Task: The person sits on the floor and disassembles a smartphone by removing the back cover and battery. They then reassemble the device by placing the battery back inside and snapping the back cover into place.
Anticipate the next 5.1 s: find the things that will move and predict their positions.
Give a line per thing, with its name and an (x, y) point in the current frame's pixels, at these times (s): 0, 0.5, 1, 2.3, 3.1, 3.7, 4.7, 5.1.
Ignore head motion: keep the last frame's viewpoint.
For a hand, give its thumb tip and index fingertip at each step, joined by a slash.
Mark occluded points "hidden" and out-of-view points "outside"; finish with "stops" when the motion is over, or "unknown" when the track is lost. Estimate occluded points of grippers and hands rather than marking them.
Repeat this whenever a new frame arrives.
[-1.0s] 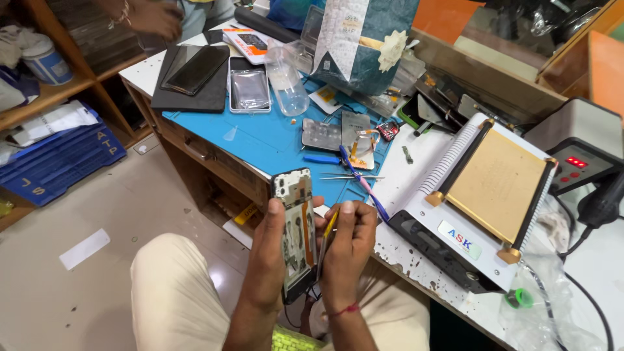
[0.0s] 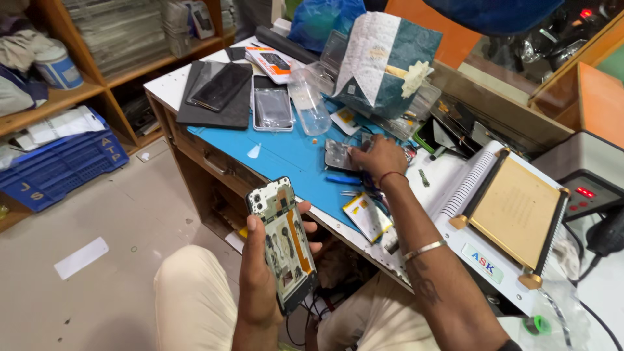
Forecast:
opened smartphone chassis: (283, 244) (279, 238) (304, 245) (219, 236) (295, 251) (307, 251) (325, 254) (331, 261)
black phone screen panel with orange flex cable: (369, 146) (394, 140) (471, 186) (456, 335) (405, 307) (414, 257) (368, 266) (351, 258)
left hand: (248, 219)/(287, 196) (244, 214)/(282, 191) (269, 217)/(311, 198) (194, 225)/(214, 204) (250, 218)/(297, 195) (267, 216)/(310, 200) (283, 223)/(339, 220) (305, 228)/(349, 210)
right hand: (352, 151)/(370, 149) (390, 110)/(422, 91) (530, 163)/(501, 120) (505, 309)/(405, 258) (384, 299)/(450, 233) (405, 246)/(473, 194) (336, 271)/(386, 202) (323, 241)/(355, 180)

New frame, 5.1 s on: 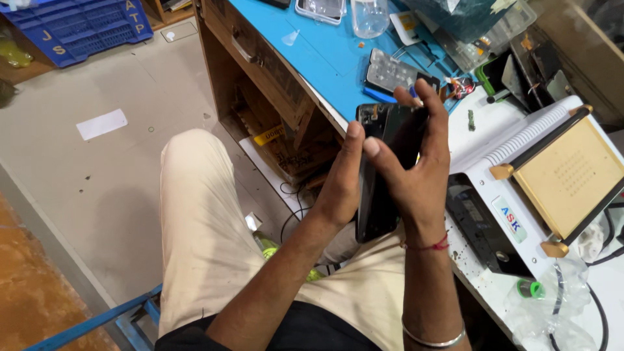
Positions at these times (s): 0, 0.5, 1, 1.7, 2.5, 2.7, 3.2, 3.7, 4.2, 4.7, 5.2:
opened smartphone chassis: (367, 171) (359, 170) (353, 159) (360, 178) (384, 184) (390, 183) (402, 177) (410, 177) (415, 177) (416, 183) (413, 177)
black phone screen panel with orange flex cable: (392, 171) (375, 168) (363, 150) hidden hidden hidden hidden hidden hidden hidden hidden
left hand: (350, 126)/(401, 121) (339, 127)/(377, 132) (339, 116)/(378, 116) (337, 117)/(391, 125) (351, 130)/(422, 140) (362, 141)/(421, 162) (388, 167)/(428, 142) (387, 181)/(434, 142) (394, 187)/(441, 142) (416, 230)/(445, 147) (379, 191)/(436, 135)
right hand: (367, 143)/(423, 83) (361, 127)/(395, 87) (350, 161)/(374, 110) (381, 200)/(378, 172) (375, 183)/(449, 141) (384, 179)/(451, 134) (392, 183)/(446, 128) (395, 191)/(439, 129) (398, 197)/(440, 130) (401, 201)/(466, 129) (398, 197)/(426, 134)

